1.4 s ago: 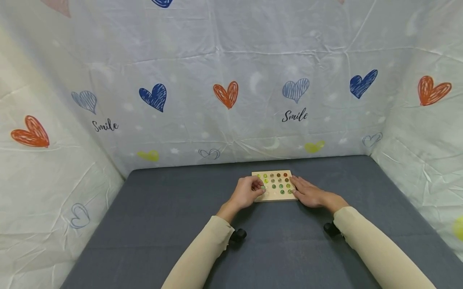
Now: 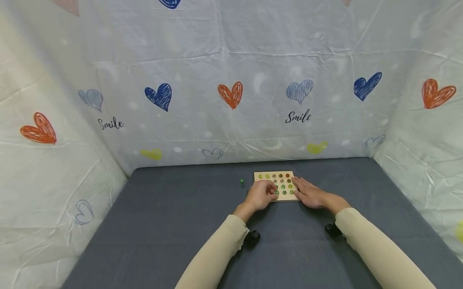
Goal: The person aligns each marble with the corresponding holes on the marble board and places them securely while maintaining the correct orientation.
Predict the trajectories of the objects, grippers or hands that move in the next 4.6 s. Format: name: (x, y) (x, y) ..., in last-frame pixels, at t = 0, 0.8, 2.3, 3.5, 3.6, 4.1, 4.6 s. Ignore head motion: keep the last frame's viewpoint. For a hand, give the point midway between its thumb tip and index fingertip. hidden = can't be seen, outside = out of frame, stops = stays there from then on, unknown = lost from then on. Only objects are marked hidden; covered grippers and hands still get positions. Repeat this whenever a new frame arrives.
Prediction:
green glass marble: (251, 200) (251, 200) (250, 200) (255, 194) (256, 192) (263, 188) (267, 186)
left hand: (263, 191) (239, 184) (237, 199) (242, 192) (243, 191) (251, 186) (253, 185)

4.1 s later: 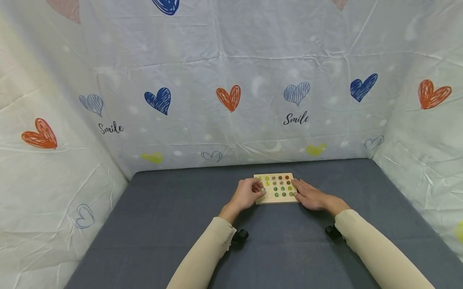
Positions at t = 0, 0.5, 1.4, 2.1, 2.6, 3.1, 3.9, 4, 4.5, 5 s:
green glass marble: hidden hidden hidden hidden (248, 194) (248, 194) (255, 194) (257, 193) (266, 193) (268, 194)
left hand: (250, 188) (252, 187) (254, 186) (234, 188) (235, 193) (236, 193) (241, 193) (244, 193) (253, 193) (255, 193)

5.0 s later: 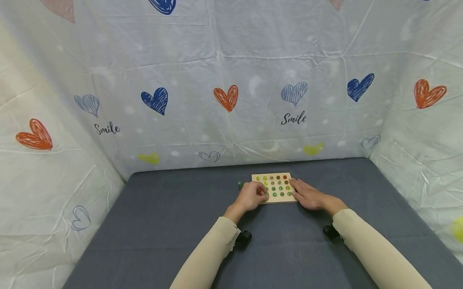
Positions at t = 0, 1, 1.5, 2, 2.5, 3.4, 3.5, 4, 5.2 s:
dark green glass marble: hidden (240, 188) (240, 188) (239, 188) (241, 189) (252, 188) (254, 188) (258, 189) (259, 189)
left hand: (253, 193) (226, 188) (226, 187) (227, 187) (228, 188) (238, 188) (240, 188) (244, 187) (226, 184)

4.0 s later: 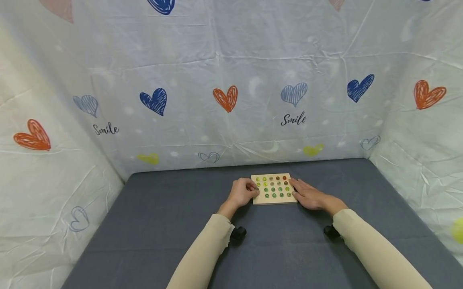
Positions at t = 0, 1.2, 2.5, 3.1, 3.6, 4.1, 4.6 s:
green glass marble: (239, 184) (239, 184) (241, 188) (240, 189) (245, 190) (253, 193) hidden
left hand: (244, 188) (226, 185) (227, 185) (228, 187) (232, 189) (239, 193) unknown

